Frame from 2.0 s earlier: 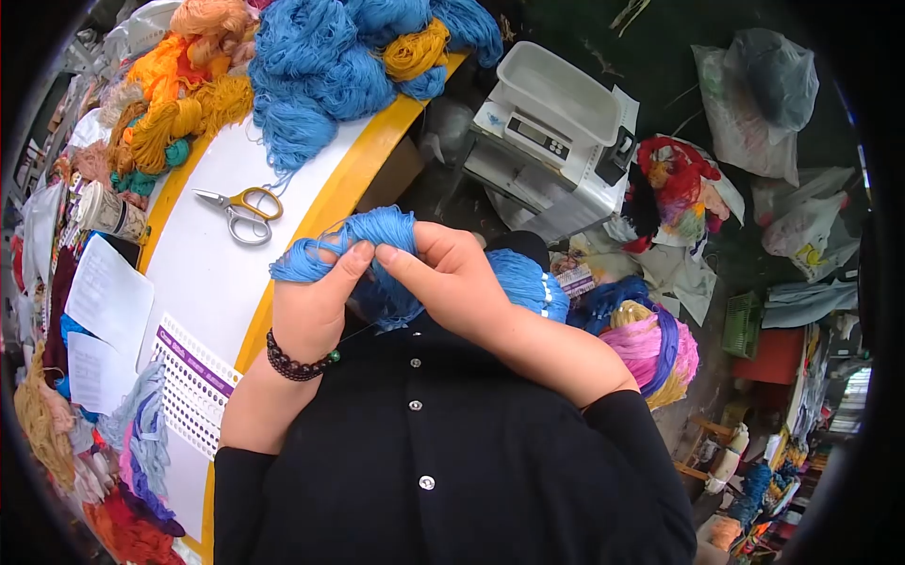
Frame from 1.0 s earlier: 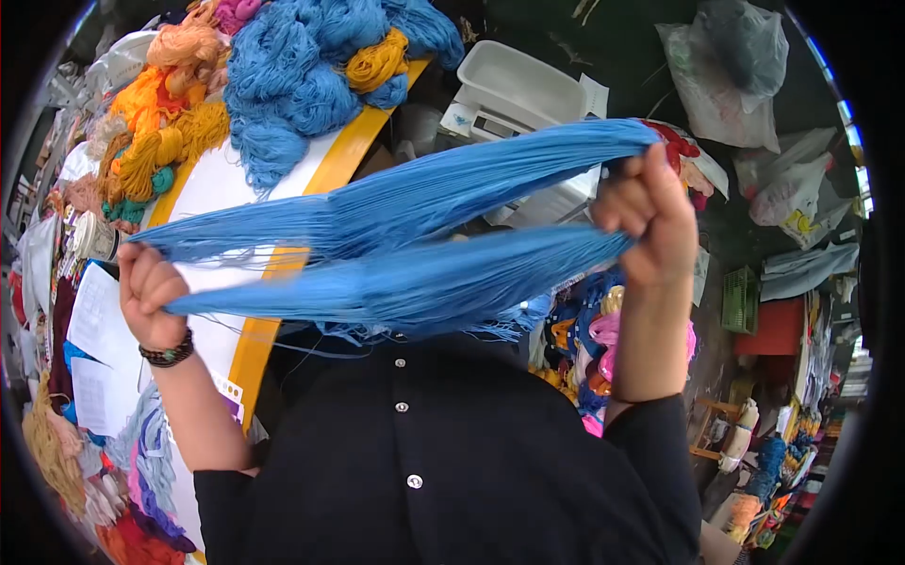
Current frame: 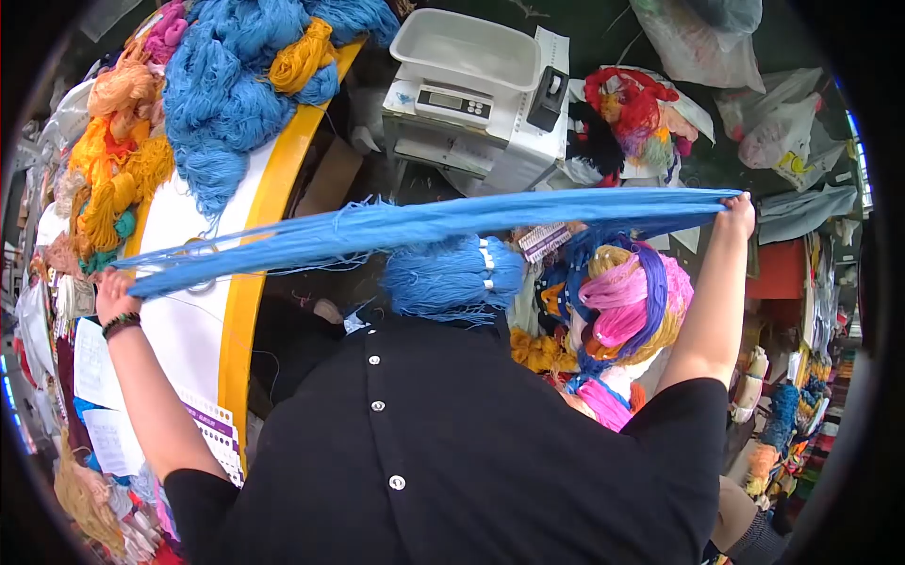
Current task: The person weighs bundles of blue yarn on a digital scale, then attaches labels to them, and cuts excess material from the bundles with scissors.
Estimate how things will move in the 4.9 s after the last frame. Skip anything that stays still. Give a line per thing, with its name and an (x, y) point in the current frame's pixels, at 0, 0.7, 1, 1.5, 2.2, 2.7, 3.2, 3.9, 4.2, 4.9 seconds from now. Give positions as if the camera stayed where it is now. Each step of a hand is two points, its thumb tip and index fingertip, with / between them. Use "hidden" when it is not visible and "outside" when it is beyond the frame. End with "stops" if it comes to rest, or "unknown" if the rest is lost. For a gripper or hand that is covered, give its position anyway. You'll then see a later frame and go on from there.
large blue yarn bundle: (544, 210) (607, 222) (581, 232) (606, 259) (628, 281) (631, 276) (635, 283) (715, 220) (652, 92) outside
small blue yarn bundle: (226, 258) (365, 252) (246, 229) (214, 257) (380, 277) (316, 262) (214, 276) (266, 279) (335, 294) (292, 305)
left hand: (106, 268)/(106, 273) (381, 257)/(385, 251) (161, 230)/(172, 236) (117, 245)/(132, 236) (391, 284)/(393, 275) (252, 251)/(269, 257) (104, 263)/(111, 258) (227, 214)/(251, 196) (318, 256)/(329, 284) (283, 309)/(296, 326)
right hand: (744, 188)/(739, 196) (758, 204)/(753, 215) (752, 233)/(747, 244) (756, 258)/(752, 264) (745, 258)/(736, 273) (762, 267)/(753, 280) (768, 276)/(765, 284) (804, 195)/(794, 205) unknown

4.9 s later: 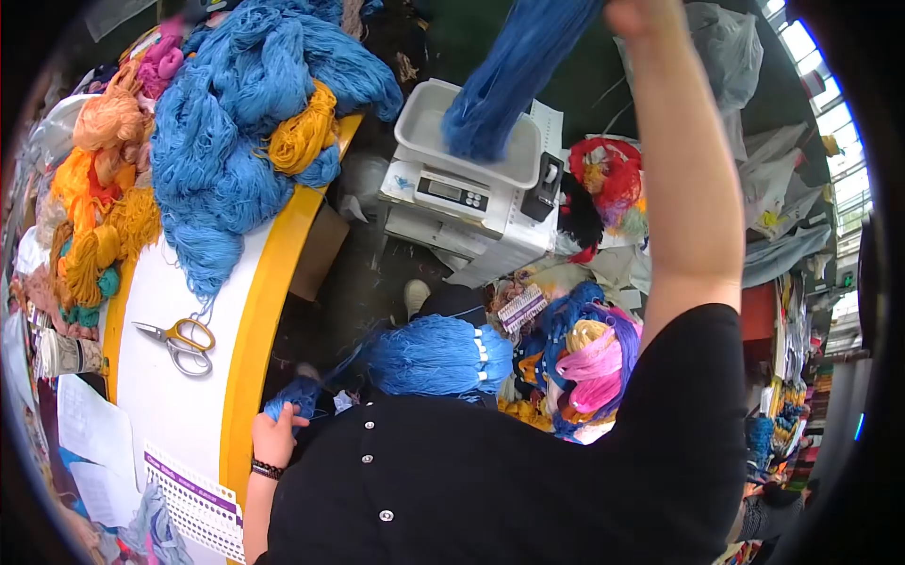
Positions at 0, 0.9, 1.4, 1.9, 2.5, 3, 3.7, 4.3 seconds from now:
large blue yarn bundle: (516, 64) (471, 145) (471, 145) (471, 145) (457, 131) (478, 174) (310, 391) (327, 378)
small blue yarn bundle: (294, 398) (317, 363) (306, 394) (314, 400) (306, 381) (296, 412) (251, 423) (254, 420)
left hand: (286, 403)/(299, 417) (284, 349)/(305, 333) (316, 387)/(337, 358) (326, 391)/(348, 368) (276, 368)/(299, 360) (265, 384)/(285, 365) (283, 410)/(303, 415) (278, 403)/(294, 395)
right hand: outside (377, 293)/(378, 288) (327, 392)/(326, 389) (340, 397)/(339, 392) (462, 177)/(463, 154) (587, 268)/(470, 221) (301, 411)/(299, 416) (310, 395)/(301, 396)

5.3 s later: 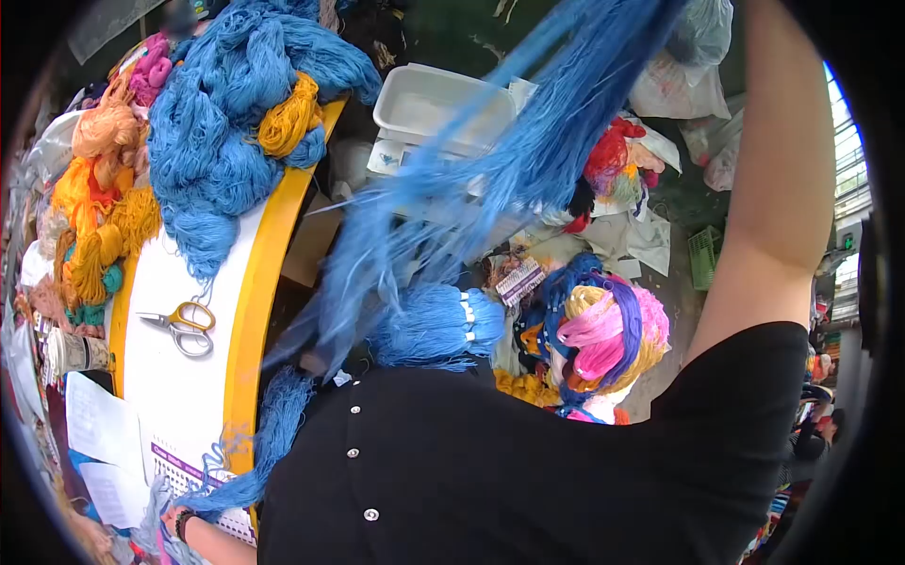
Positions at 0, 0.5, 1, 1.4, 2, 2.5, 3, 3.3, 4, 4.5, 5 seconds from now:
large blue yarn bundle: hidden hidden (452, 84) (435, 113) (437, 118) (437, 118) (437, 118) (437, 118) (514, 37) (305, 311) (300, 326)
small blue yarn bundle: hidden hidden (278, 340) (302, 325) (336, 336) (334, 338) (336, 329) (323, 335) (279, 358) (231, 368) (232, 388)
small white label: hidden hidden hidden hidden hidden hidden hidden (483, 143) (362, 217) (243, 311) (234, 329)

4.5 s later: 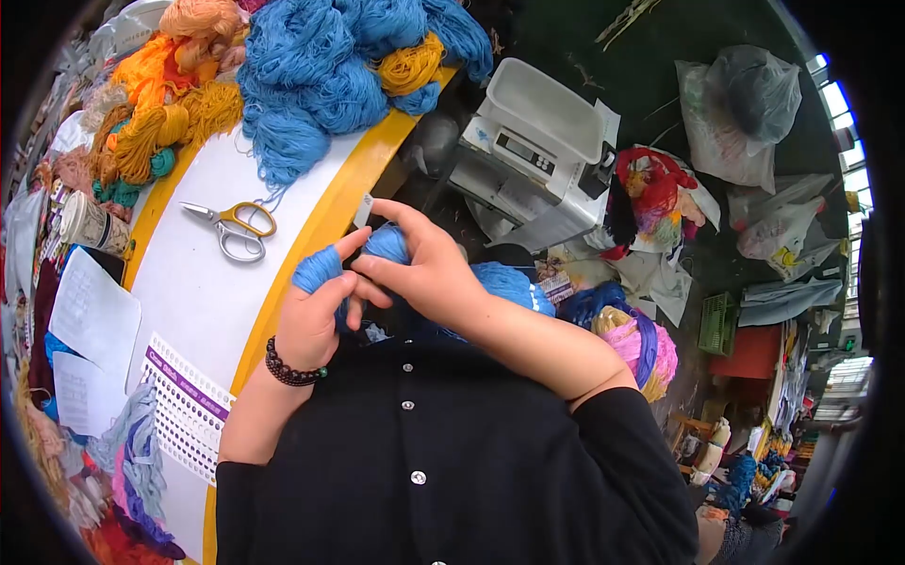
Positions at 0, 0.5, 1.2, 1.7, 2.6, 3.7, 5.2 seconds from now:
large blue yarn bundle: (387, 246) (378, 259) (410, 300) (415, 300) (383, 337) (408, 280) (411, 269)
small blue yarn bundle: (318, 270) (309, 293) (358, 271) (362, 296) (370, 300) (410, 267) (399, 254)
small white label: (363, 210) (344, 227) (389, 211) (433, 219) (444, 353) (467, 270) (445, 255)
left hand: (348, 273)/(365, 235) (339, 293)/(352, 254) (384, 261)/(418, 259) (432, 317)/(413, 338) (420, 305)/(413, 351) (457, 272)/(459, 273) (438, 256)/(435, 258)
right hand: (367, 262)/(372, 212) (349, 278)/(356, 225) (448, 321)/(403, 222) (459, 303)/(447, 225) (450, 344)/(453, 331) (540, 213)/(531, 204) (594, 190)/(597, 194)

